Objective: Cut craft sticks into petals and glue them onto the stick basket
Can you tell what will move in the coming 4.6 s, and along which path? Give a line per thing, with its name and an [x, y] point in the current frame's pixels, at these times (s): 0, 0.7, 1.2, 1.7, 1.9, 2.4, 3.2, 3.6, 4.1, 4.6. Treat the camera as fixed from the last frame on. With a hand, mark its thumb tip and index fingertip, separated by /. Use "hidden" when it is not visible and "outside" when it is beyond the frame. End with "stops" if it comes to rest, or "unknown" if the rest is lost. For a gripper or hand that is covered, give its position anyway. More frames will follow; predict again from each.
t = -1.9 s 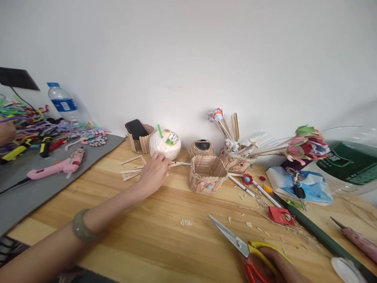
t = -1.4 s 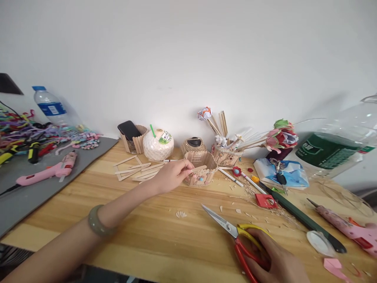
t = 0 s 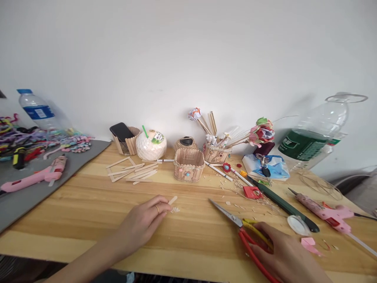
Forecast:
red and yellow scissors: [242, 224] [245, 185] [239, 177] [238, 193] [236, 196] [232, 200] [231, 202] [231, 202] [232, 206] [235, 212]
wooden craft stick: [168, 205] [227, 210] [221, 198] [205, 182] [208, 182] [207, 183] [208, 184] [209, 185] [210, 188] [210, 195]
left hand: [162, 212]/[172, 214] [227, 218]/[226, 215] [223, 199]/[223, 209] [212, 177]/[213, 181] [212, 177]/[213, 188] [211, 177]/[211, 189] [210, 180]/[207, 197] [212, 181]/[207, 197] [212, 183]/[209, 198] [213, 187]/[216, 202]
right hand: [249, 234]/[252, 237] [225, 194]/[230, 198] [220, 187]/[226, 186] [227, 199]/[232, 204] [227, 203]/[232, 211] [226, 206]/[226, 206] [221, 209]/[233, 207] [223, 211]/[234, 210] [221, 215]/[232, 218] [228, 219]/[245, 232]

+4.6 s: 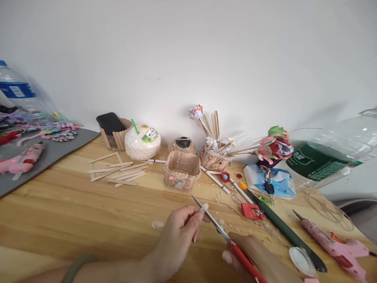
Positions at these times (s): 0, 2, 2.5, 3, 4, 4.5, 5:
red and yellow scissors: [229, 240] [218, 239] [218, 237] [237, 231] hidden hidden [247, 243]
wooden craft stick: [200, 214] [193, 223] [193, 224] [207, 246] [206, 221] stops
small craft stick petal piece: hidden hidden hidden [181, 202] hidden hidden [193, 211]
left hand: [205, 208]/[206, 225] [193, 220]/[201, 230] [190, 218]/[197, 229] [210, 240]/[208, 247] [182, 200]/[185, 205] [181, 199]/[184, 202] [192, 209]/[192, 210]
right hand: [218, 250]/[237, 267] [209, 244]/[239, 263] [206, 239]/[234, 263] [226, 234]/[246, 259] unknown

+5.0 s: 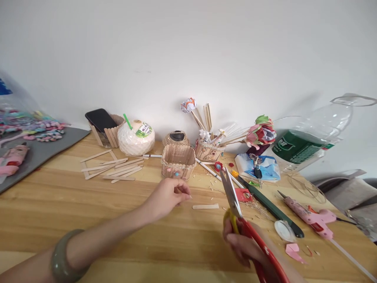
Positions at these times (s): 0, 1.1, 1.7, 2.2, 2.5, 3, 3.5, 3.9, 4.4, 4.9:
red and yellow scissors: [239, 219] [220, 179] [224, 177] [209, 185] [217, 184] [224, 184] [220, 185] stops
small craft stick petal piece: [191, 197] [196, 182] [199, 185] [192, 173] [193, 174] [199, 188] [197, 190] [197, 184] [199, 187] [198, 188]
left hand: [190, 196]/[190, 197] [200, 186]/[195, 183] [201, 187]/[198, 189] [193, 173]/[190, 173] [194, 175]/[193, 174] [198, 190]/[197, 188] [201, 193]/[196, 192] [198, 184]/[197, 185] [199, 186]/[198, 187] [199, 187]/[196, 191]
right hand: [222, 228]/[227, 235] [195, 180]/[205, 182] [200, 185]/[207, 185] [197, 195]/[204, 195] [198, 191]/[204, 191] [199, 188]/[205, 187] stops

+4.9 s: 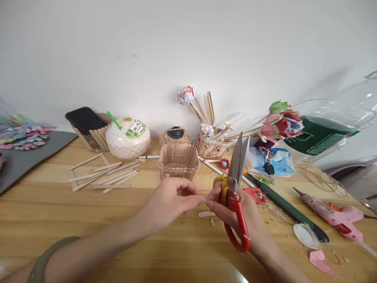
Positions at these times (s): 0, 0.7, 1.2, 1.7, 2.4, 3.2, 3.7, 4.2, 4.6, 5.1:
red and yellow scissors: [232, 193] [232, 192] [231, 189] [212, 203] [213, 206] [212, 205] [213, 205] [214, 206] stops
small craft stick petal piece: [204, 200] [204, 199] [200, 190] [193, 170] [192, 171] stops
left hand: [205, 197]/[201, 201] [204, 201]/[201, 200] [202, 189]/[199, 193] [193, 169]/[190, 173] [192, 171]/[189, 176] stops
right hand: [204, 199]/[214, 197] [205, 198]/[214, 197] [207, 196]/[215, 201] [200, 218]/[203, 219] [202, 219]/[207, 220] [199, 216]/[214, 222] [197, 214]/[217, 222] stops

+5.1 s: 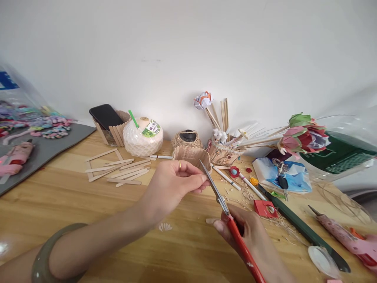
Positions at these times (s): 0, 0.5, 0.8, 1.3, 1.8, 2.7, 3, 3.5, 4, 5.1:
red and yellow scissors: [228, 215] [246, 201] [244, 202] [239, 202] [246, 202] [260, 199] [261, 200] [249, 205] [245, 207] [243, 210]
small craft stick petal piece: [207, 178] [211, 185] [193, 214] [175, 211] hidden hidden hidden hidden hidden hidden
small craft stick petal piece: [220, 231] [220, 231] [220, 231] [220, 231] [220, 231] hidden hidden [220, 205] [218, 206] [217, 209]
left hand: [208, 177]/[204, 179] [214, 184]/[209, 186] [194, 212]/[197, 215] [175, 206]/[180, 209] [172, 213]/[175, 215] [220, 228]/[228, 236] [218, 231]/[220, 238] [218, 202]/[226, 204] [216, 205]/[220, 200] [219, 211]/[217, 212]
right hand: [208, 218]/[229, 232] [236, 202]/[241, 225] [236, 206]/[240, 228] [231, 208]/[235, 228] [239, 207]/[235, 224] [252, 201]/[244, 218] [252, 202]/[246, 218] [222, 210]/[226, 206] [221, 211]/[227, 210] [221, 213]/[227, 210]

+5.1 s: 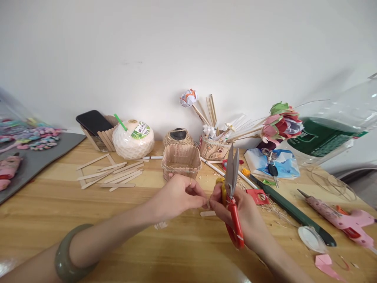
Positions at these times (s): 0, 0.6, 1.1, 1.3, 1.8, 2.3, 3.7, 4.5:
red and yellow scissors: [230, 198] [219, 201] [218, 200] [218, 199] [217, 199] [215, 197] [217, 201] [216, 201]
small craft stick petal piece: [208, 200] [199, 167] [198, 166] [197, 166] [194, 166] stops
left hand: [209, 202]/[206, 203] [200, 165]/[197, 167] [198, 164]/[196, 168] [197, 165]/[195, 169] [197, 165]/[195, 169] [193, 167]/[193, 171] stops
right hand: [210, 203]/[216, 200] [205, 210]/[210, 217] [203, 209]/[208, 214] [200, 207]/[213, 214] [198, 205]/[216, 211] [198, 207]/[213, 213] [201, 210]/[216, 219] [199, 207]/[217, 218]

